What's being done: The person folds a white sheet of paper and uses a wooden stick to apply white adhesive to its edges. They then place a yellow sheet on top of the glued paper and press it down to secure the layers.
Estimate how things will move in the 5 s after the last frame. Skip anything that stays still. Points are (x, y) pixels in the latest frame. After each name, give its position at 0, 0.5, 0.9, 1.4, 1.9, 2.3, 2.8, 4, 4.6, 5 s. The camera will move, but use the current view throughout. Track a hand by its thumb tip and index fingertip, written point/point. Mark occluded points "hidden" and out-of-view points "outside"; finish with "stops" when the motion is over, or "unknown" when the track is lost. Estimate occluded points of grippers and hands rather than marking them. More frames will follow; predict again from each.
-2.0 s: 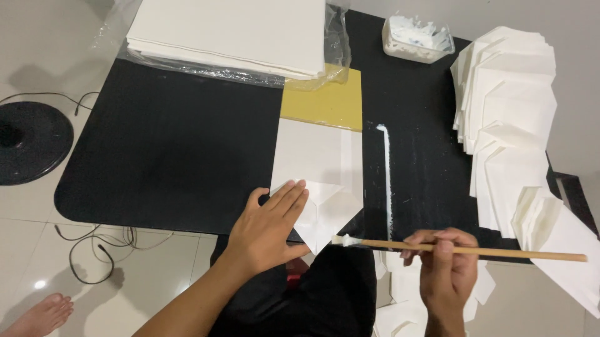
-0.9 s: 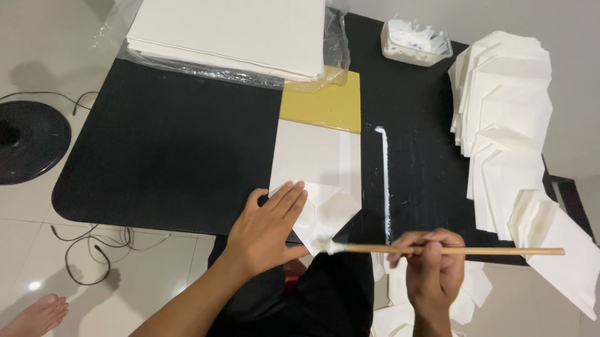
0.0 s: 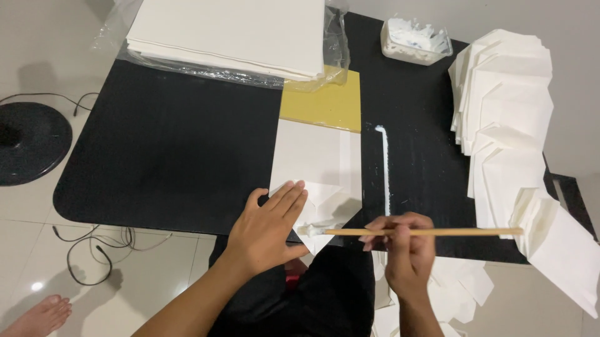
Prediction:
wooden glue brush: (412, 231) (441, 248) (436, 253) (475, 256) (517, 73) (451, 54) (450, 58) stops
folded white paper bag: (316, 179) (316, 179) (316, 178) (317, 179) (321, 169) (317, 174) (298, 189) (259, 211) (237, 229) (224, 246)
yellow cardboard template: (321, 105) (321, 105) (321, 105) (321, 105) (321, 105) (321, 105) (317, 122) (308, 173) (292, 187) (277, 207)
left hand: (309, 248)/(306, 193) (309, 249)/(305, 193) (310, 249)/(305, 192) (311, 243)/(305, 192) (321, 216)/(317, 169) (321, 213)/(313, 192) (282, 233)/(304, 219) (238, 228)/(230, 221) (244, 250)/(236, 230) (219, 248)/(214, 264)
right hand: (400, 228)/(397, 224) (432, 243)/(428, 238) (431, 248)/(425, 244) (458, 249)/(452, 244) (498, 60)/(501, 63) (440, 44)/(442, 44) (351, 111)/(363, 92) (300, 216)/(305, 201) (267, 252)/(267, 234) (298, 202)/(307, 194)

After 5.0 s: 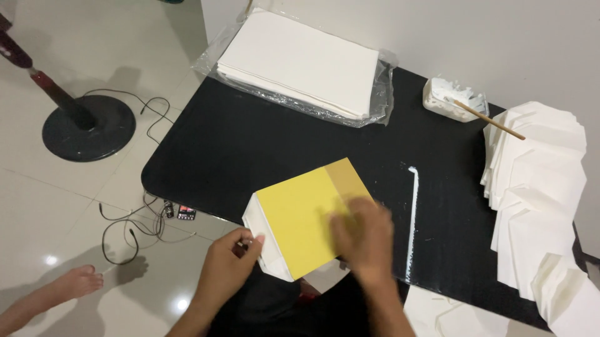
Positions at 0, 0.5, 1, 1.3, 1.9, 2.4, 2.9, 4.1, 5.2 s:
folded white paper bag: (265, 239) (277, 235) (287, 214) (232, 212) (436, 249) outside outside (570, 289) (575, 292)
yellow cardboard template: (312, 217) (336, 218) (376, 202) (372, 203) (354, 188) (354, 188) (354, 188) (354, 188) (350, 200)
small bunch of white paper bags: (567, 298) (567, 298) (567, 298) (567, 298) (567, 298) (567, 298) (554, 278) (551, 251) (563, 234)
left hand: (261, 239)/(254, 252) (271, 239)/(264, 252) (247, 231)/(242, 244) (168, 211)/(169, 215) (345, 239)/(338, 238) outside/(525, 333) (578, 307)/(537, 273) (556, 255)/(560, 217) (328, 230)/(303, 196)
right hand: (334, 214)/(342, 209) (395, 193)/(390, 209) (445, 186)/(437, 196) (416, 139)/(415, 154) (456, 252)/(421, 214) outside (587, 301)/(599, 301) (565, 265)/(584, 273) (364, 238)/(388, 224)

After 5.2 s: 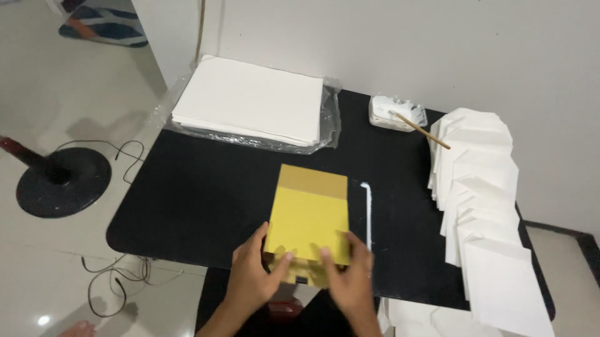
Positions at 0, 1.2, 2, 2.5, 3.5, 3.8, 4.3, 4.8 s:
yellow cardboard template: (309, 220) (309, 193) (308, 191) (310, 189) (309, 191) (321, 188) (329, 175) (331, 169)
white paper sheet: hidden hidden (245, 88) (245, 89) (238, 113) (221, 196) (221, 216) (253, 217)
left hand: (290, 254)/(265, 224) (313, 189)/(296, 162) (269, 129)/(268, 118) (250, 127)/(262, 127) (238, 141)/(239, 126) (214, 258)/(203, 251) (230, 254)/(236, 230) (251, 257)/(258, 231)
right hand: (325, 254)/(347, 235) (315, 237)/(330, 218) (317, 232)/(331, 213) (309, 253)/(329, 212) (324, 248)/(321, 235) (340, 230)/(340, 233) (365, 198)/(366, 195) (370, 191)/(372, 188)

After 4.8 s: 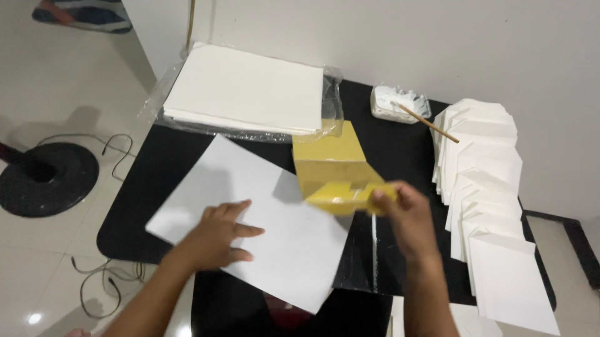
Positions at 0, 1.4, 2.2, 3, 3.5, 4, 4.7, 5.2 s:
yellow cardboard template: (336, 170) (317, 195) stops
white paper sheet: (255, 220) (274, 219) (273, 220) (279, 219) stops
left hand: (252, 261)/(260, 234) (293, 264)/(283, 212) (290, 264)/(281, 225) (296, 263)/(289, 216) stops
right hand: (376, 194)/(378, 191) (325, 248)/(331, 251) (327, 244)/(334, 249) (335, 245)/(334, 217) (334, 246)/(337, 247) (332, 244)/(337, 246) (330, 250)/(335, 248) (328, 251)/(334, 249)

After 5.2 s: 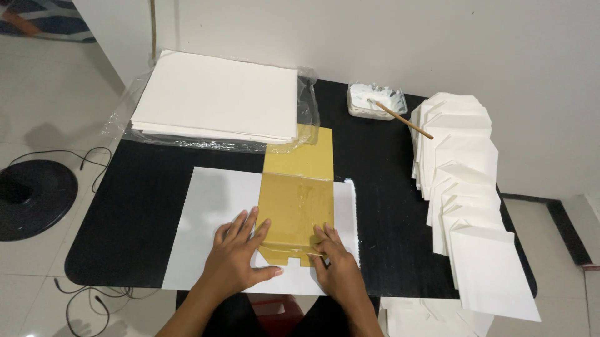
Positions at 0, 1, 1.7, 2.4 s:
yellow cardboard template: (296, 198) (297, 199) (295, 201) (314, 184)
white paper sheet: (259, 228) (258, 230) (254, 230) (282, 222)
left hand: (281, 272)/(268, 222) (269, 250)/(269, 226) (240, 274)/(214, 219) (221, 233)/(223, 217)
right hand: (311, 256)/(317, 254) (305, 263)/(313, 252) (308, 263)/(313, 249) (314, 261)/(316, 235)

